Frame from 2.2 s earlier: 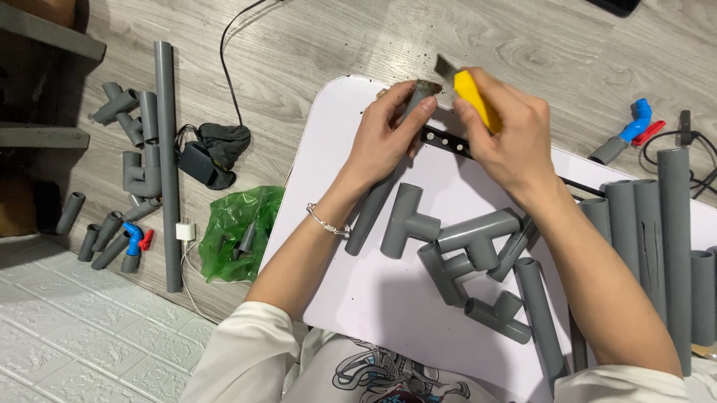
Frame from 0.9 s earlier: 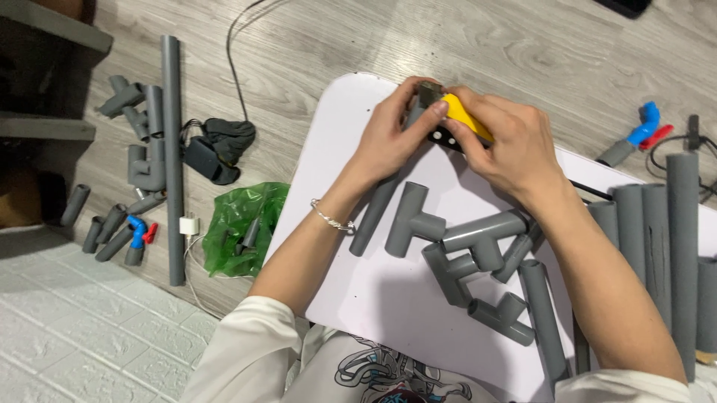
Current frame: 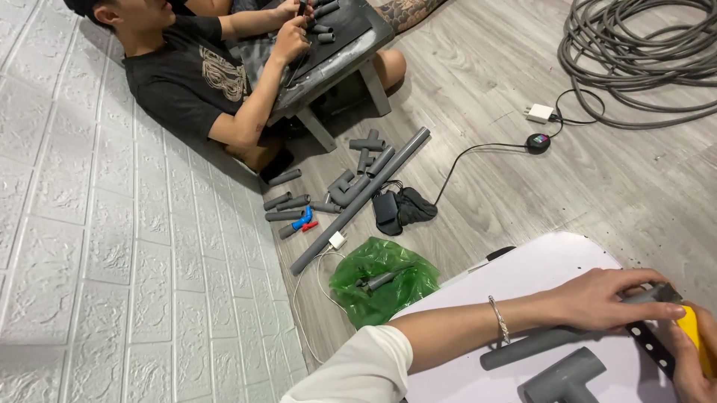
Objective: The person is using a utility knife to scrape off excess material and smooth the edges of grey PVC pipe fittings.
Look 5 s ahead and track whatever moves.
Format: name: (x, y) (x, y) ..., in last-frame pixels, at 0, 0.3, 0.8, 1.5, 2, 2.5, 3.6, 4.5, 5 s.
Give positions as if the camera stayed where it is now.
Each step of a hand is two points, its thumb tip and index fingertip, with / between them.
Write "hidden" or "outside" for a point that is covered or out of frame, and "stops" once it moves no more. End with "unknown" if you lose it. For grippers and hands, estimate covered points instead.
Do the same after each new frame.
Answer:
short grey PVC pipe: (580, 329) (585, 328) (588, 331) (574, 328) (574, 341) (577, 340) (573, 338) (580, 340) (573, 343)
yellow utility knife: (691, 334) (700, 334) (703, 335) (688, 336) (695, 354) (690, 352) (678, 350) (676, 349) (695, 343)
left hand: (666, 312)/(670, 300) (672, 311)/(679, 301) (674, 311)/(677, 299) (669, 334)/(673, 320) (678, 328)/(673, 315) (675, 327)/(666, 316) (659, 333)/(664, 326) (668, 330)/(660, 326) (673, 326)/(665, 322)
right hand: (680, 333)/(679, 310) (685, 333)/(686, 312) (688, 336)/(687, 310) outside (673, 347)/(692, 326) (672, 346)/(691, 328) (659, 343)/(675, 321) (659, 345)/(674, 322) (682, 345)/(695, 316)

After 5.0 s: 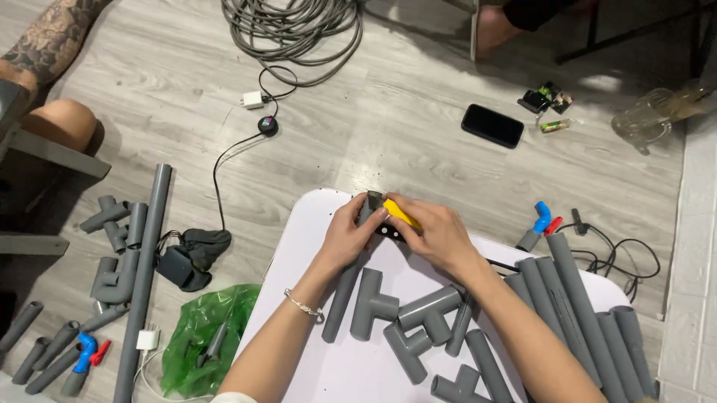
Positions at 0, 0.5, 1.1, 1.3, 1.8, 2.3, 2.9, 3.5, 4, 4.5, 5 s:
left hand: (385, 211)/(384, 210) (387, 213)/(382, 219) (397, 205)/(385, 217) (391, 206)/(384, 216) (381, 204)/(382, 201) (383, 205)/(384, 194) (385, 212)/(385, 208) (387, 222)/(387, 221) (385, 219)/(382, 225) stops

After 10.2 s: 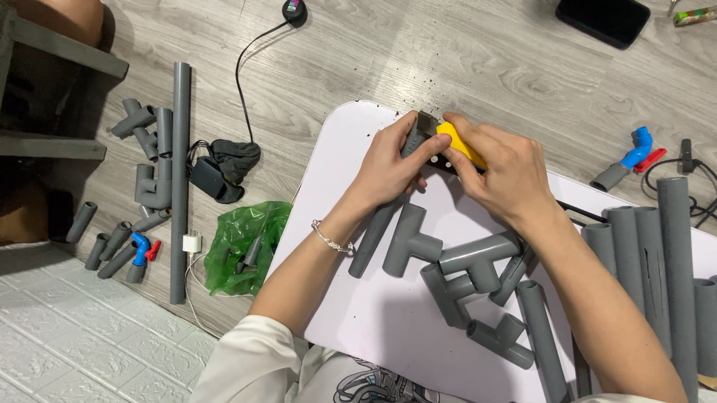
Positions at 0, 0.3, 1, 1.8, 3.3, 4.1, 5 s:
yellow utility knife: (457, 142) (458, 143) (459, 141) (457, 143) (456, 145) (474, 129) (462, 150)
right hand: (447, 150)/(446, 120) (447, 150)/(448, 121) (447, 148)/(448, 119) (446, 149)/(446, 123) (445, 151)/(445, 123) (460, 132)/(463, 104) (450, 154)/(455, 134)

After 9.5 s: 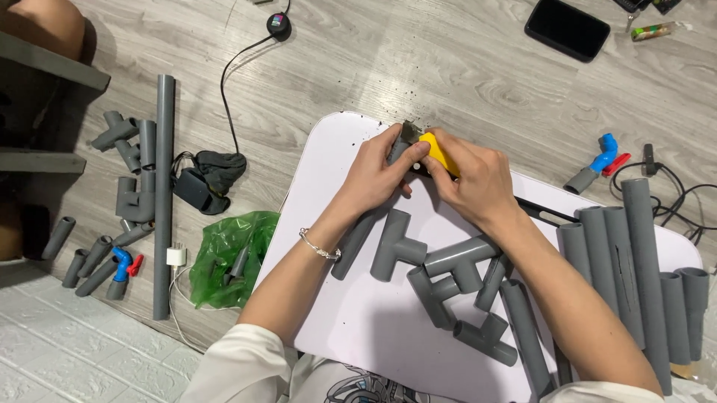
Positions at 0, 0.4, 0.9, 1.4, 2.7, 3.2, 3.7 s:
short grey PVC pipe: (373, 205) (374, 203) (376, 205) (378, 201) (380, 199) (378, 204) (386, 197)
yellow utility knife: (438, 153) (439, 153) (439, 154) (441, 152) (444, 144) (445, 147) (522, 85)
left hand: (426, 145)/(417, 154) (427, 146)/(416, 156) (428, 145)/(414, 154) (428, 143)/(417, 150) (431, 137)/(422, 149) (431, 135)/(419, 153) (431, 113)/(443, 131)
right hand: (427, 159)/(431, 135) (429, 159)/(433, 135) (430, 158)/(434, 132) (431, 155)/(434, 130) (435, 149)/(438, 127) (435, 152)/(442, 126) (504, 91)/(500, 73)

